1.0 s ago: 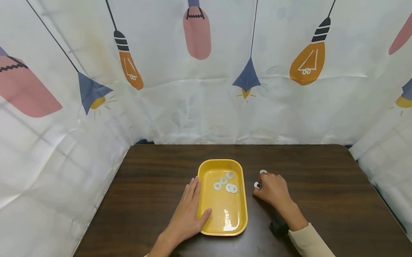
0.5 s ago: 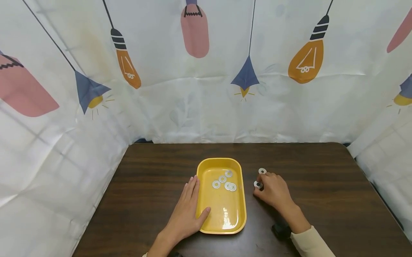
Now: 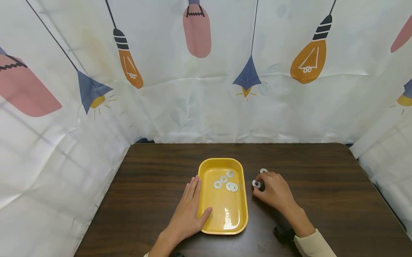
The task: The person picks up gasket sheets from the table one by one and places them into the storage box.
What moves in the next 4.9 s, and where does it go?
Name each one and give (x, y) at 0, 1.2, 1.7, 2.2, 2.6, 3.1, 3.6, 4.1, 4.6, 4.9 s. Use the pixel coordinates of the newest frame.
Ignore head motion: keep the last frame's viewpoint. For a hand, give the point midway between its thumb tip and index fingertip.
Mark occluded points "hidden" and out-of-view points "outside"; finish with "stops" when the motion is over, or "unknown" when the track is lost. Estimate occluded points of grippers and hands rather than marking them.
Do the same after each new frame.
silver ring gasket: (256, 183) (244, 177) (240, 177) (238, 181) (235, 184) (231, 184) (228, 196) stops
right hand: (251, 187) (239, 180) (234, 181) (232, 185) (229, 187) (224, 187) (221, 187) (241, 180) (252, 177) (259, 178)

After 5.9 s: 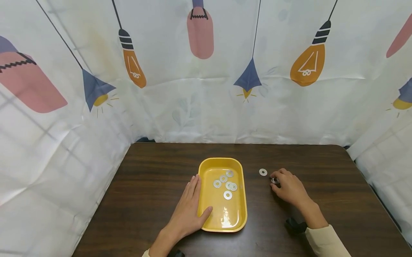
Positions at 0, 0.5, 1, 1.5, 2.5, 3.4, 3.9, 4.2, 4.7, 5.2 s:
silver ring gasket: (274, 181) (275, 182) (274, 182) (274, 182) (274, 185) (264, 185) (260, 184) (259, 183) (253, 183) (246, 185)
right hand: (266, 184) (269, 185) (270, 185) (271, 185) (270, 188) (259, 187) (256, 186) (254, 186) (249, 186) (241, 187)

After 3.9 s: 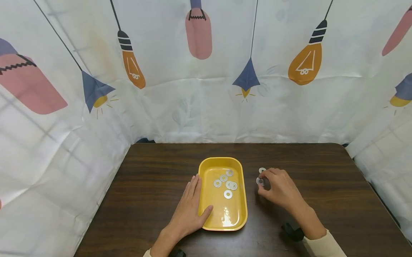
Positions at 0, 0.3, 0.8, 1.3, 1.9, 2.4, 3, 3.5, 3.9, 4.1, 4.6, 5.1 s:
silver ring gasket: (260, 182) (258, 181) (253, 181) (246, 184) (241, 186) (237, 190) (233, 197) stops
right hand: (255, 185) (254, 184) (249, 184) (241, 186) (235, 190) (231, 193) (240, 187) (247, 180) (252, 177) (254, 176) stops

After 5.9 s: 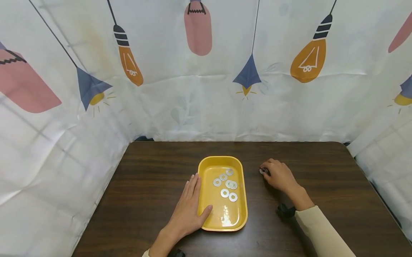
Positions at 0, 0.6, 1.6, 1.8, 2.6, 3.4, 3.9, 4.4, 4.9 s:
silver ring gasket: (263, 171) (265, 172) (264, 175) (264, 176) (265, 177) (264, 181) (260, 181) (256, 181) (253, 180)
right hand: (257, 173) (259, 174) (263, 180) (263, 180) (264, 181) (262, 186) (256, 185) (253, 184) (249, 182)

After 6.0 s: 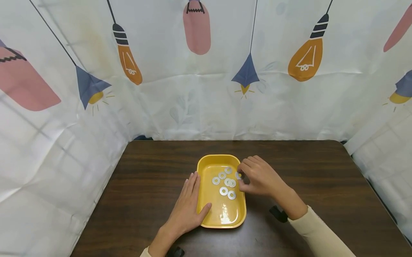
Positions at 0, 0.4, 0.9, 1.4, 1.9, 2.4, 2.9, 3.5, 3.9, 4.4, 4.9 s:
silver ring gasket: (239, 176) (234, 176) (228, 175) (223, 178) (218, 180) (215, 181) (214, 190) stops
right hand: (235, 178) (229, 177) (224, 177) (218, 180) (212, 183) (209, 184) (224, 172) (241, 175) (245, 176) (251, 174) (258, 172)

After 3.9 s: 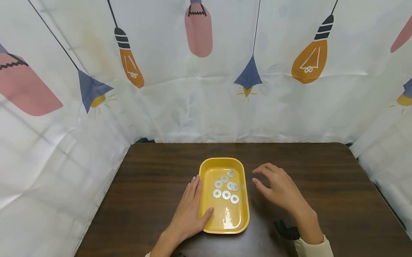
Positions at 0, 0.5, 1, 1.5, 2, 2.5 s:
right hand: (248, 180) (254, 178) (262, 176) (260, 177) (258, 178) (256, 179)

